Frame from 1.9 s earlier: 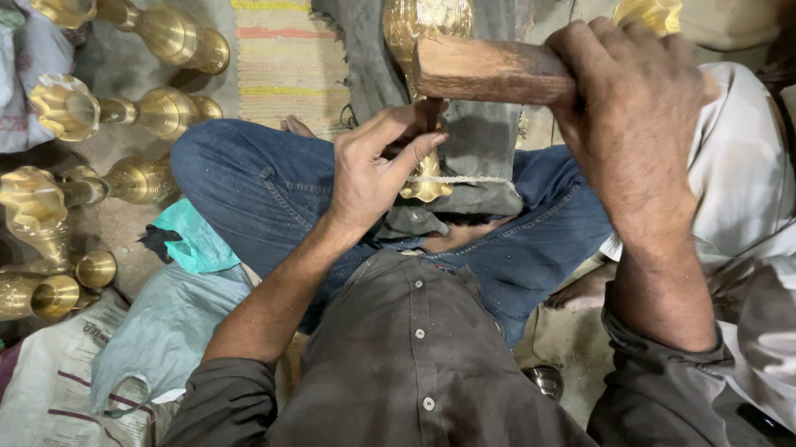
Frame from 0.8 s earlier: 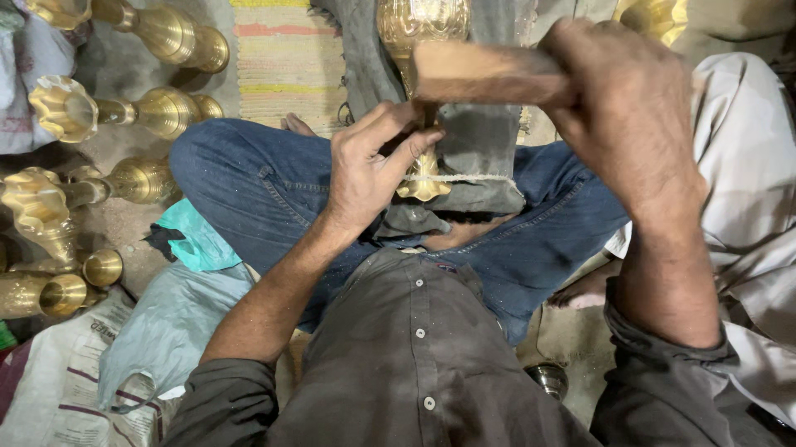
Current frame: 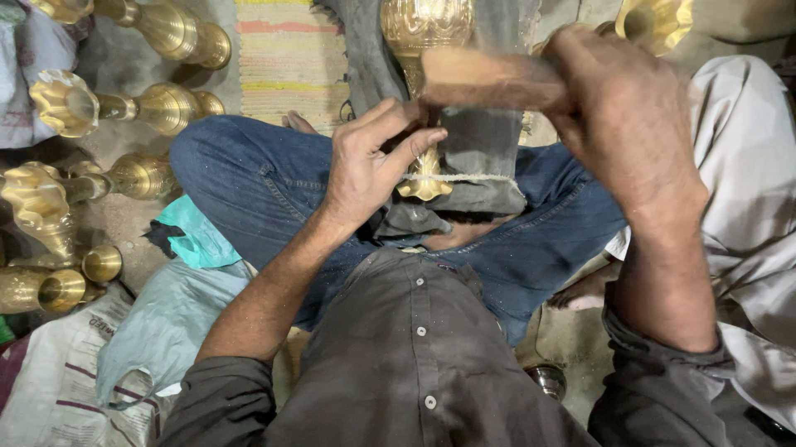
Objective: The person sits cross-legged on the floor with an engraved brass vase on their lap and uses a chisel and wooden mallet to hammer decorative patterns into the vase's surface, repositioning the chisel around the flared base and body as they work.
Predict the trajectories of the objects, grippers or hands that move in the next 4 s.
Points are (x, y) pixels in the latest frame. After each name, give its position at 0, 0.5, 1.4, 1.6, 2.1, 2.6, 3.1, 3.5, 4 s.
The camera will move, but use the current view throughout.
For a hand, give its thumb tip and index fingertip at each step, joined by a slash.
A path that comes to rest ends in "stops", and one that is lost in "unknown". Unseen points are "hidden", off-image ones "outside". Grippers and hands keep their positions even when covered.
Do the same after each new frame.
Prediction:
wooden mallet: (537, 82) (545, 77) (546, 72) (542, 72) (540, 65) (521, 54) (536, 66) (546, 69) (554, 83)
dark metal chisel: (429, 117) (430, 114) (428, 109) (426, 109) (409, 111) (411, 107) (417, 106) (425, 108) (435, 114)
left hand: (438, 137)/(431, 116) (437, 139)/(430, 112) (427, 139)/(427, 109) (425, 137)/(426, 106) (418, 135)/(415, 103) (420, 124)/(411, 109) (425, 126)/(413, 101) (425, 138)/(417, 106) (437, 138)/(438, 111)
right hand: (539, 95)/(559, 62) (548, 98)/(568, 70) (552, 99)/(573, 63) (548, 85)/(569, 63) (542, 85)/(567, 46) (535, 66)/(556, 23) (543, 70)/(560, 35) (546, 85)/(562, 46) (562, 101)/(583, 65)

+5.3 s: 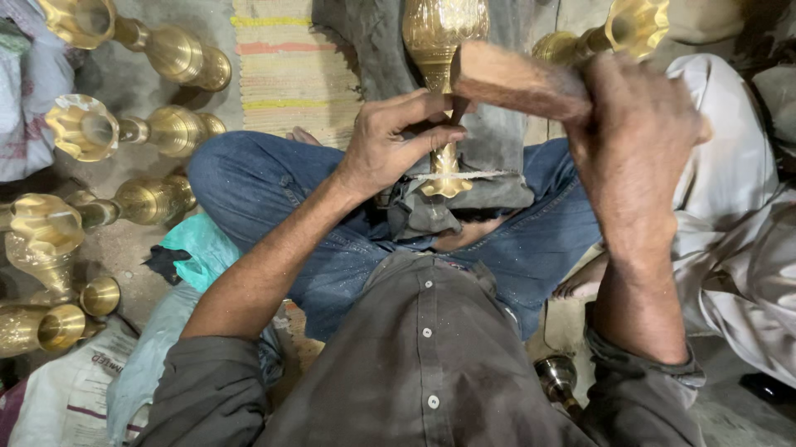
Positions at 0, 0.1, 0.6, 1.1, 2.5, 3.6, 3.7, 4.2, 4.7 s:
wooden mallet: (560, 94) (585, 84) (584, 87) (564, 104) (580, 93) (593, 120) (647, 100) (586, 117) (603, 95)
dark metal chisel: (458, 112) (459, 110) (458, 110) (455, 112) (450, 115) (485, 123) (485, 124) (442, 118) (437, 117)
left hand: (456, 141)/(462, 109) (456, 143)/(463, 111) (454, 141)/(461, 108) (453, 142)/(457, 109) (448, 143)/(459, 112) (475, 148)/(486, 115) (478, 147)/(488, 113) (448, 144)/(455, 116) (444, 143)/(452, 110)
right hand: (569, 106)/(591, 87) (560, 94)/(596, 84) (575, 111)/(599, 101) (583, 114)/(601, 94) (582, 116)/(605, 101) (584, 125)/(610, 126) (583, 118)/(611, 117) (579, 125)/(607, 122) (584, 113)/(617, 104)

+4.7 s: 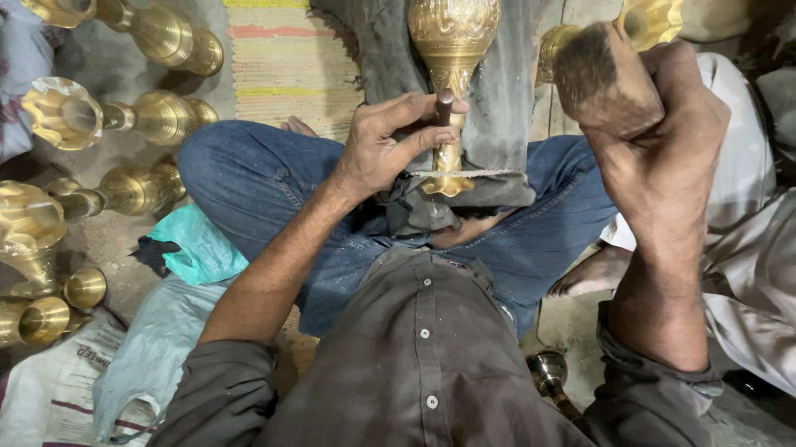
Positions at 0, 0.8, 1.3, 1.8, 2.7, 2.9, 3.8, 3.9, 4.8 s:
wooden mallet: (619, 93) (595, 126) (493, 218) (472, 218) (573, 115) (581, 122) (566, 123) (606, 105) (602, 116)
dark metal chisel: (443, 110) (447, 138) (344, 88) (488, 107) (519, 103) (518, 104) (519, 106) (516, 108) (508, 113)
left hand: (449, 139)/(459, 104) (452, 155)/(466, 129) (365, 104)/(352, 70) (489, 133)/(490, 88) (516, 128)/(516, 94) (516, 127)/(514, 95) (512, 132)/(506, 106) (511, 133)/(507, 105) (504, 139)/(499, 114)
right hand: (598, 111)/(633, 103) (593, 115)/(618, 101) (476, 217)/(479, 185) (478, 237)/(467, 189) (569, 142)/(592, 109) (561, 146)/(585, 107) (557, 153)/(580, 118) (565, 132)/(579, 124) (558, 143)/(566, 151)

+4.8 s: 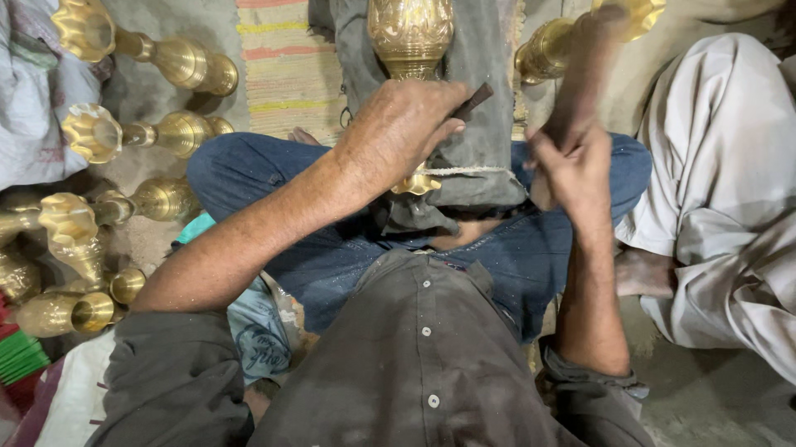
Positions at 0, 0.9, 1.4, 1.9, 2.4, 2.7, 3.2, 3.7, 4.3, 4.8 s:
wooden mallet: (577, 106) (592, 110) (581, 109) (565, 123) (591, 109) (536, 130) (548, 134) (576, 114) (418, 191) (463, 168)
dark metal chisel: (464, 108) (459, 124) (458, 118) (457, 118) (457, 120) (457, 119) (453, 121) (455, 125) (381, 88) (435, 90)
left hand: (462, 134)/(456, 109) (451, 150)/(467, 118) (449, 144)/(461, 108) (457, 139)/(465, 108) (453, 142)/(463, 110) (451, 144)/(462, 112) (452, 147)/(463, 114) (452, 149)/(464, 115) (387, 111)/(383, 76) (432, 118)/(434, 83)
right hand: (533, 136)/(544, 144) (537, 129)/(555, 131) (538, 116)/(568, 117) (539, 137)/(556, 115) (539, 138)/(559, 134) (532, 171)/(546, 144) (544, 156)/(550, 136) (530, 133)/(553, 128) (434, 197)/(442, 174) (457, 204)/(488, 189)

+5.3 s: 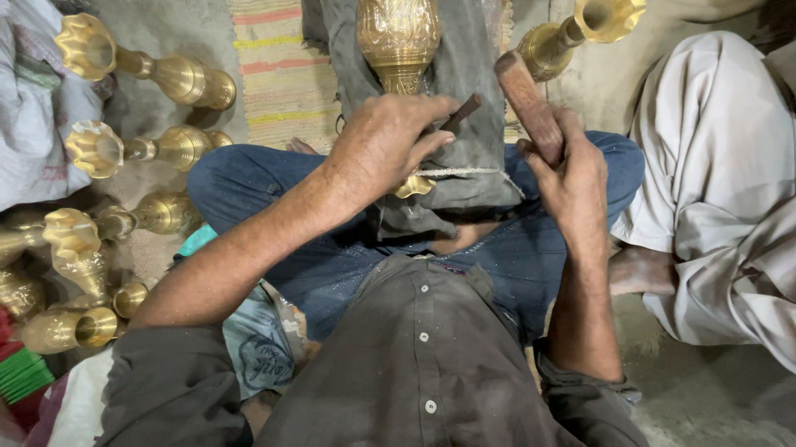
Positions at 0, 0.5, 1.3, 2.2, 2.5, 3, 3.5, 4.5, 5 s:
wooden mallet: (536, 118) (533, 131) (537, 120) (526, 131) (542, 120) (528, 136) (527, 138) (557, 127) (522, 140)
dark metal chisel: (454, 119) (457, 116) (453, 120) (456, 118) (454, 119) (453, 120) (453, 121) (444, 130) (441, 134)
left hand: (454, 140)/(452, 109) (454, 139)/(446, 119) (452, 144)/(451, 117) (450, 144)/(449, 115) (452, 144)/(451, 117) (450, 143)/(447, 119) (443, 148)/(443, 124) (438, 154)/(448, 122) (433, 157)/(446, 125)
right hand: (524, 153)/(547, 114) (517, 158)/(538, 129) (508, 148)/(532, 123) (513, 153)/(531, 127) (508, 154)/(530, 142) (506, 159)/(530, 125) (519, 165)/(534, 139) (531, 164)/(541, 147) (526, 152)/(546, 140)

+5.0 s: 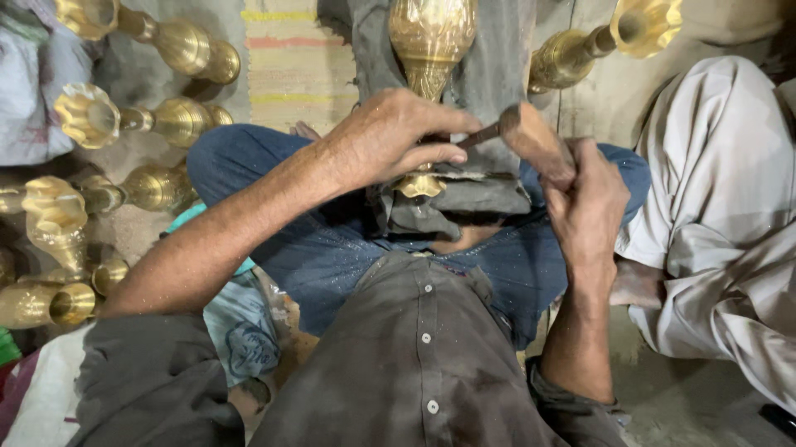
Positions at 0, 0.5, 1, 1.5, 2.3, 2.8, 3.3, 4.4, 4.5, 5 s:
wooden mallet: (545, 151) (562, 149) (606, 138) (575, 153) (555, 151) (588, 140) (543, 255) hidden hidden (583, 229)
dark metal chisel: (471, 139) (467, 140) (463, 138) (457, 141) (448, 145) (444, 146) (253, 99) (355, 118) (353, 107) (381, 111)
engraved brass vase: (432, 45) (432, 45) (432, 45) (432, 45) (432, 45) (432, 45) (432, 45) (428, 26) stops
left hand: (461, 163)/(477, 130) (456, 163)/(470, 131) (451, 161)/(465, 129) (444, 163)/(463, 130) (437, 165)/(458, 133) (431, 167)/(451, 136) (279, 107)/(271, 83) (375, 136)/(365, 107) (377, 126)/(367, 95) (401, 122)/(387, 92)
right hand: (548, 164)/(570, 154) (553, 164)/(579, 146) (562, 160)/(582, 148) (552, 168)/(570, 152) (551, 156)/(574, 142) (550, 152)/(571, 145) (533, 252)/(568, 242) (446, 200)/(451, 184) (478, 203)/(494, 190) (565, 225)/(613, 202)

